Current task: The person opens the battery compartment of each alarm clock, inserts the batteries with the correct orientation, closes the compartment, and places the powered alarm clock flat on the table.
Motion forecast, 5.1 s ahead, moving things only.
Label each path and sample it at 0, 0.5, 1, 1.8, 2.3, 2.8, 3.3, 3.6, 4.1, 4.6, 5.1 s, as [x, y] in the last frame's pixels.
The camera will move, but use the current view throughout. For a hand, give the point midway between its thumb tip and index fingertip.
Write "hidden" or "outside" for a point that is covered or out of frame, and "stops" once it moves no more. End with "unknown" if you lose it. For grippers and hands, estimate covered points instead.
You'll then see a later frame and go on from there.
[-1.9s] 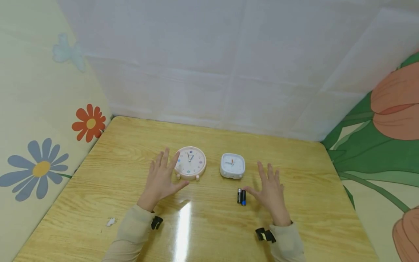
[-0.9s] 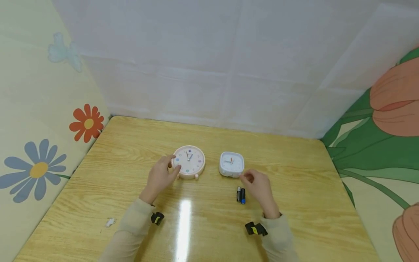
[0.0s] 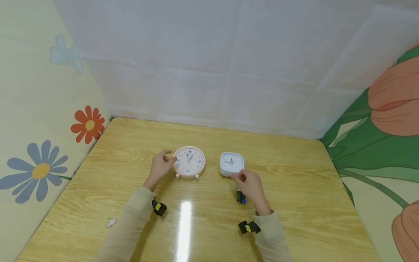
right hand: [236, 180] [235, 180] [225, 175] [209, 166] [203, 164] [202, 163] [201, 163] [200, 162] [203, 158] [202, 156] [200, 154]

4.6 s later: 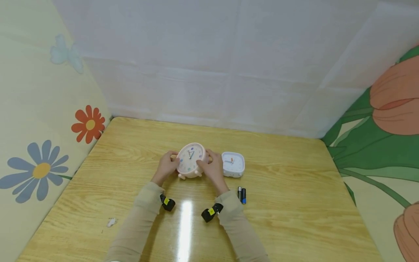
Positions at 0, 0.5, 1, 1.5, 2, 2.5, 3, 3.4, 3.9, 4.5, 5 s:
round pink alarm clock: [192, 159] [191, 159] [191, 158] [190, 158] [189, 158] [187, 159] [188, 159] [186, 159] stops
right hand: [202, 155] [201, 154] [200, 153] [198, 152] [192, 154] [188, 156] [188, 156] [186, 156] [185, 157] stops

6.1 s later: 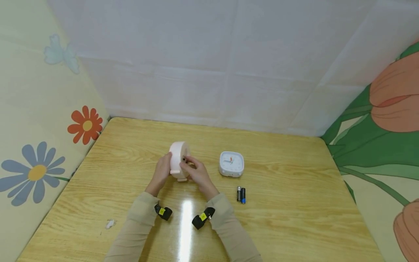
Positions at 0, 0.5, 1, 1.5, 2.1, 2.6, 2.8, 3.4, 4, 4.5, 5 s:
left hand: [173, 156] [173, 157] [172, 156] [171, 156] [169, 155] [168, 155] [167, 155] [165, 153] [165, 153] [166, 156] [167, 159]
right hand: [183, 161] [184, 162] [183, 163] [186, 165] [190, 163] [189, 165] [189, 165] [189, 163] [194, 164] [197, 165] [198, 165]

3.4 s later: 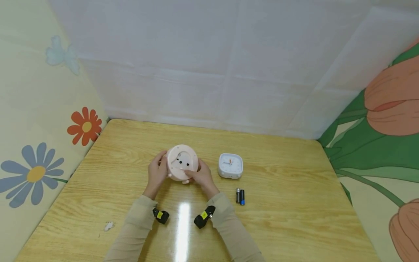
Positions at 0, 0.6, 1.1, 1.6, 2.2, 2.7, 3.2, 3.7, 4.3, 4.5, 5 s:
left hand: [165, 154] [165, 155] [166, 158] [167, 160] [169, 162] stops
right hand: [189, 165] [194, 166] [196, 166] [197, 166] [198, 165] [197, 165] [196, 165] [190, 167] [185, 169] stops

